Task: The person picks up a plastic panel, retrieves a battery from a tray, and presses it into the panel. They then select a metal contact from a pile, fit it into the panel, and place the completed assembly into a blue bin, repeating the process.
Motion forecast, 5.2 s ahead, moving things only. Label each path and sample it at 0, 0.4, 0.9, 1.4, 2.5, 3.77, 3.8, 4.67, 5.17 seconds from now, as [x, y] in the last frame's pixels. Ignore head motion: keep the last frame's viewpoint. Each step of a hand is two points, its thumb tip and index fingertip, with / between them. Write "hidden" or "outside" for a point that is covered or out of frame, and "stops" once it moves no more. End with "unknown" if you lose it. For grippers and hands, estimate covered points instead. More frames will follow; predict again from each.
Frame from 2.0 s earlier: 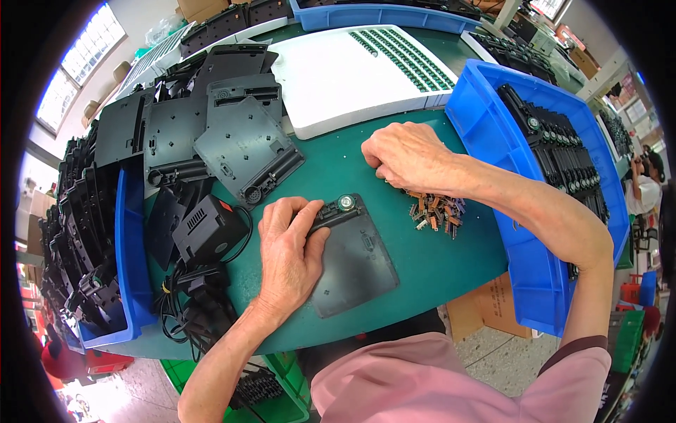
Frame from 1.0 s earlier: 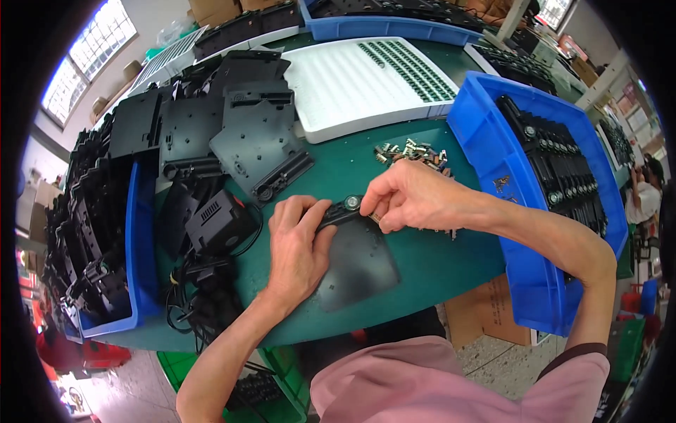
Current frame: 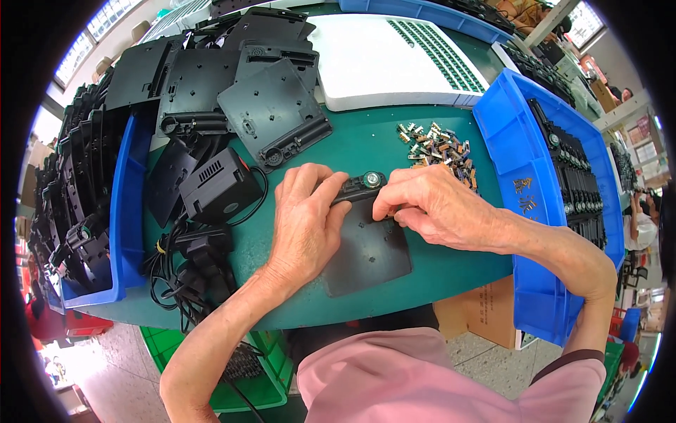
small copper metal contact: [391, 213] [392, 219] [387, 229] [387, 229] [383, 226] stops
right hand: [400, 219]/[386, 213] [401, 228]/[392, 222] [395, 236]/[392, 223] [398, 235]/[393, 224] [402, 223]/[396, 214] [380, 209]/[367, 177] [381, 210]/[368, 179] [393, 236]/[392, 207] [394, 226]/[395, 208]

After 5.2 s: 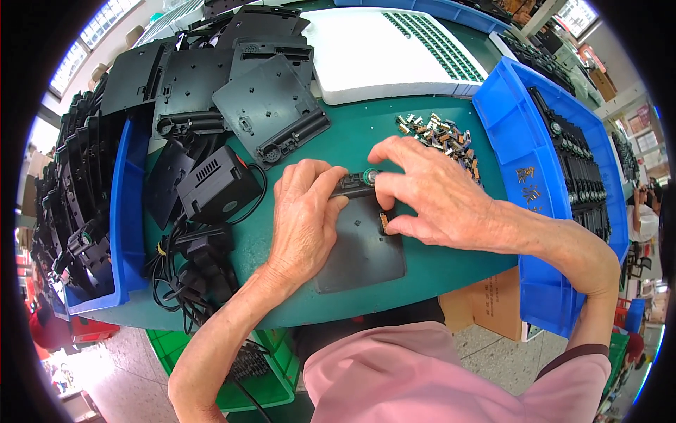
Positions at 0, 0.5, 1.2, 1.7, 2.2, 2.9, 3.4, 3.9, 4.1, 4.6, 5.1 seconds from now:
black plastic panel: [357, 232] [358, 233] [357, 234] [358, 236] [359, 234] [360, 232] [439, 162] [594, 166] [597, 172] [588, 154] [581, 150]
small copper metal contact: [383, 222] [386, 225] [386, 225] [386, 225] [386, 225] [386, 225] [486, 171] [598, 185] [600, 189] [590, 170] [585, 166]
right hand: [397, 219]/[397, 201] [385, 186]/[381, 169] [385, 184]/[384, 175] [386, 184]/[386, 175] [385, 174]/[383, 162] [377, 199]/[356, 165] [477, 131]/[475, 98] [609, 177]/[614, 163] [610, 184]/[615, 174] [599, 165]/[607, 158] [592, 160]/[596, 154]

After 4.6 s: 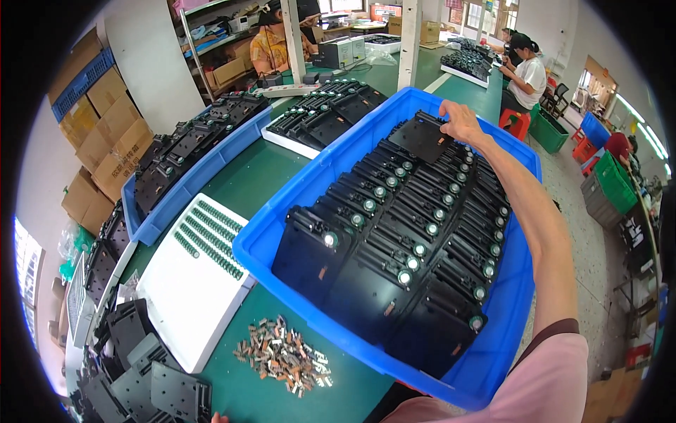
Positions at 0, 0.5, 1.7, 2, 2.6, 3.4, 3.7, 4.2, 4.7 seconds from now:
black plastic panel: [180, 392] [180, 392] [180, 392] [180, 392] [180, 392] [180, 393] [181, 392] [179, 395] [261, 422]
left hand: outside/[217, 416] outside/[223, 420] outside/[229, 419] outside/[231, 417] [255, 417]/[238, 405] [259, 416]/[247, 408] [257, 419]/[250, 413] outside [253, 419]/[230, 403]
right hand: [443, 128]/[444, 112] [436, 125]/[435, 115] [434, 126]/[437, 118] [433, 99]/[434, 94] [186, 358]/[171, 348] [215, 388]/[201, 389] [218, 394]/[208, 392] [218, 384]/[209, 385] [260, 391]/[252, 392]

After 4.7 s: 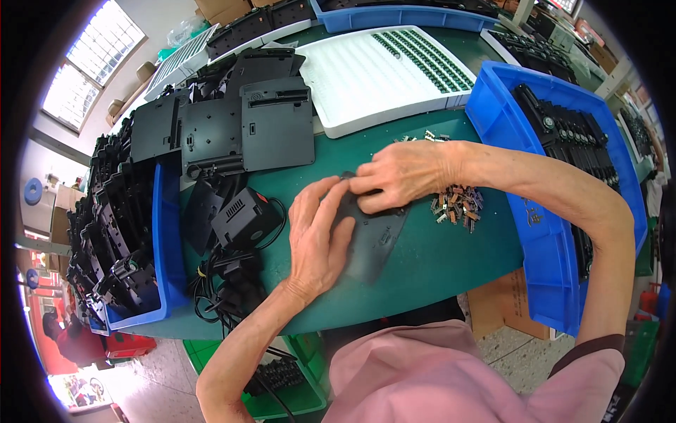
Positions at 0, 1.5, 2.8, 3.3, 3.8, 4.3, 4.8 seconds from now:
black plastic panel: [368, 227] [353, 236] [356, 229] [355, 229] [357, 230] [357, 230] hidden
round battery with green rim: hidden [395, 57] [367, 172] [371, 183] stops
left hand: [350, 222]/[346, 187] [361, 214]/[361, 189] [356, 204]/[355, 179] stops
right hand: [379, 200]/[374, 194] [400, 58]/[395, 55] [372, 173]/[364, 168] [377, 183]/[371, 178] stops

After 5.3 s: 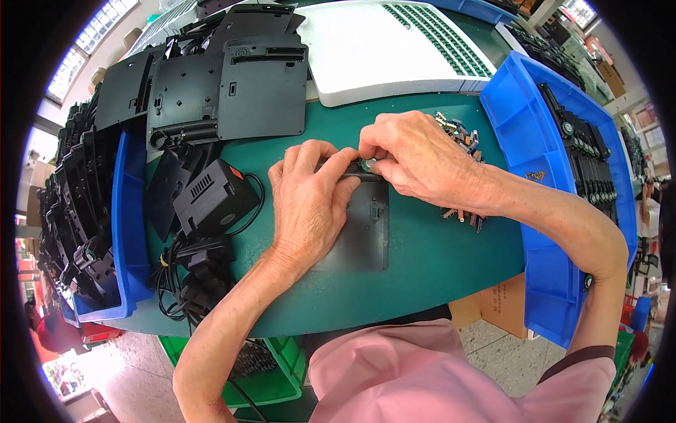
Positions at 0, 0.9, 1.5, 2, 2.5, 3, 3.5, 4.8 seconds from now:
small copper metal contact: hidden hidden [418, 163] [403, 169] [382, 186] [371, 201] [373, 210] [375, 214]
right hand: [383, 161]/[377, 156] [384, 161]/[372, 157] [430, 157]/[425, 152] [423, 162]/[417, 158] [402, 183]/[394, 180] [387, 205]/[385, 201] [389, 216]/[385, 205] [394, 220]/[392, 208]

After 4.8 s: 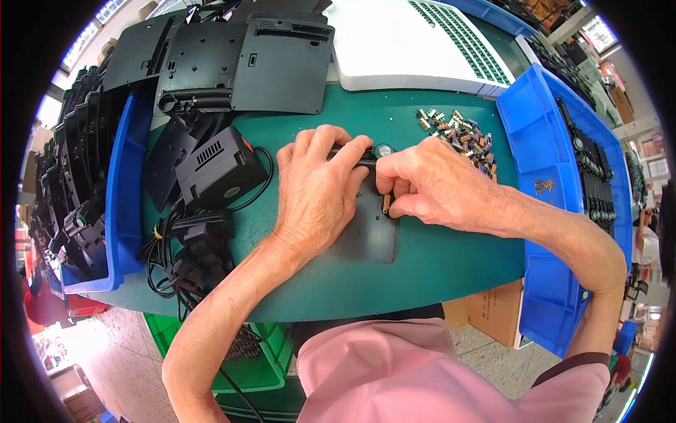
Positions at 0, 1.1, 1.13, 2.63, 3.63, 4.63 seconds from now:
black plastic panel: [360, 206] [356, 204] [357, 203] hidden [368, 198] [610, 157]
small copper metal contact: [387, 203] [387, 200] [387, 200] [387, 200] [387, 200] [617, 176]
right hand: [404, 211]/[405, 199] [392, 176]/[380, 137] [392, 178]/[380, 140] [406, 195]/[402, 190] [405, 161]/[400, 138] [623, 178]/[627, 175]

